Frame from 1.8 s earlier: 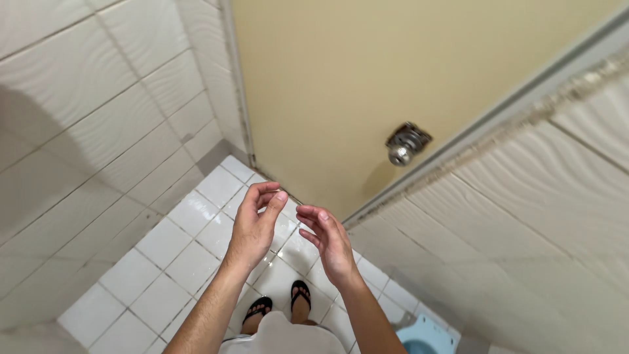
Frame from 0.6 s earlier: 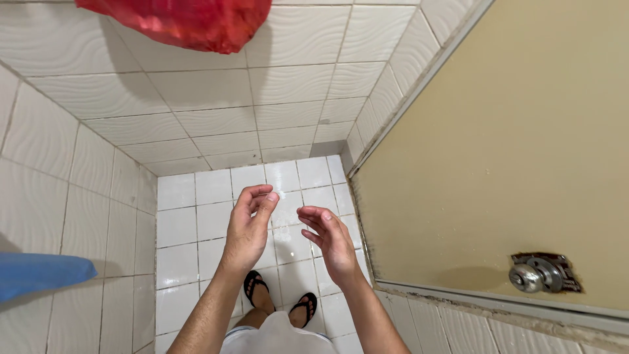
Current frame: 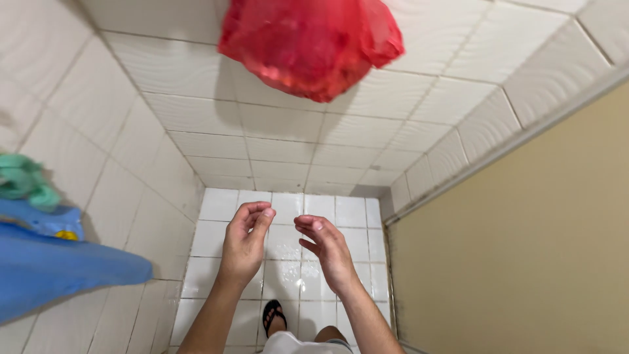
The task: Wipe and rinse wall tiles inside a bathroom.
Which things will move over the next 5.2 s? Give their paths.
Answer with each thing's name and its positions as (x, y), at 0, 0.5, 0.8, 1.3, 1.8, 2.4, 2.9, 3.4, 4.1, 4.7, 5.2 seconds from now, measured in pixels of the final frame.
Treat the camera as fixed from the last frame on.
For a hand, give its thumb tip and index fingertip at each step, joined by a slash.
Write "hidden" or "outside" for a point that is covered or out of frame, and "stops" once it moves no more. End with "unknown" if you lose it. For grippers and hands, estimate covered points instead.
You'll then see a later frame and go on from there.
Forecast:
left hand: (268, 210)/(269, 206) (199, 203)/(197, 232) (138, 218)/(164, 245) (95, 316)/(125, 314) outside outside outside outside outside outside outside
right hand: (319, 221)/(300, 219) (228, 209)/(225, 215) (187, 219)/(200, 229) (149, 284)/(162, 291) outside outside outside outside outside outside outside

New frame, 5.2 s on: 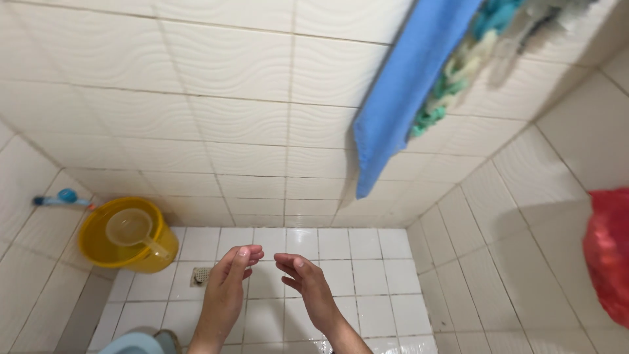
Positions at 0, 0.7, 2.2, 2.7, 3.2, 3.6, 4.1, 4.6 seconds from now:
left hand: (241, 250)/(259, 249) (399, 274)/(402, 282) (477, 231)/(475, 231) (536, 148)/(532, 122) (595, 106)/(599, 83) (544, 103)/(544, 98) (554, 112)/(557, 99) (527, 132)/(529, 120)
right hand: (300, 257)/(278, 256) (452, 302)/(420, 290) (519, 250)/(490, 242) (529, 135)/(538, 124) (535, 113)/(563, 98) (515, 123)/(530, 111) (603, 126)/(577, 105) (525, 139)/(516, 130)

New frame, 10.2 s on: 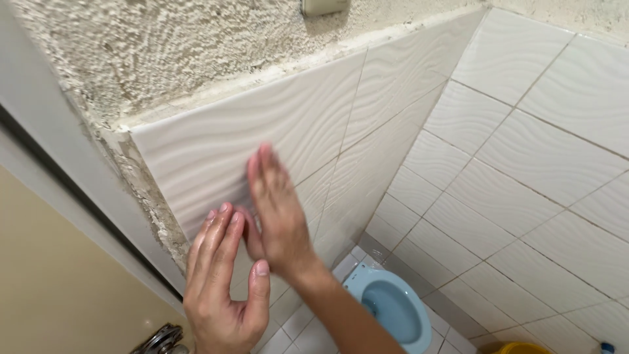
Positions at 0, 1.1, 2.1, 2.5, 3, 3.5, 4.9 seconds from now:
left hand: (258, 259)/(235, 216) (329, 233)/(341, 224) (539, 276)/(534, 257) (599, 296)/(588, 277) outside outside outside
right hand: (239, 210)/(250, 164) (412, 235)/(376, 220) (557, 296)/(560, 286) outside outside outside unknown

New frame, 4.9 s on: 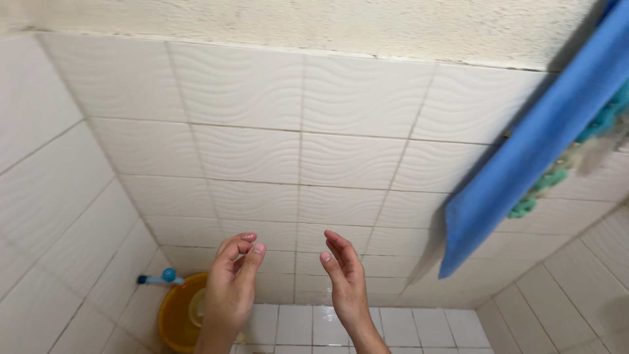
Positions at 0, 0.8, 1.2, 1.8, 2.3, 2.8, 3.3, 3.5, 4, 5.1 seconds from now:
left hand: (257, 246)/(259, 252) (378, 190)/(371, 179) (400, 133)/(366, 116) (407, 101)/(393, 88) (401, 113)/(388, 100) (399, 119)/(392, 106) (397, 120)/(390, 108) (397, 121)/(389, 109) (395, 123)/(387, 112) (429, 147)/(414, 114)
right hand: (325, 253)/(327, 233) (422, 205)/(417, 195) (435, 145)/(436, 135) (430, 117)/(441, 102) (418, 126)/(436, 118) (401, 141)/(443, 109) (399, 144)/(441, 111) (399, 145)/(440, 111) (399, 146)/(438, 112) (416, 153)/(450, 125)

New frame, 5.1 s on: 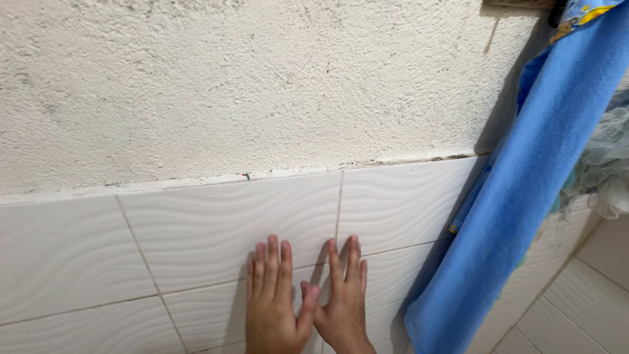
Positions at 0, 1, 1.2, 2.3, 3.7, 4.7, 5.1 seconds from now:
left hand: (313, 289)/(282, 246) (287, 281)/(279, 298) (252, 283)/(251, 328) outside outside unknown
right hand: (305, 285)/(337, 241) (329, 276)/(322, 297) (327, 280)/(306, 303) outside outside outside outside

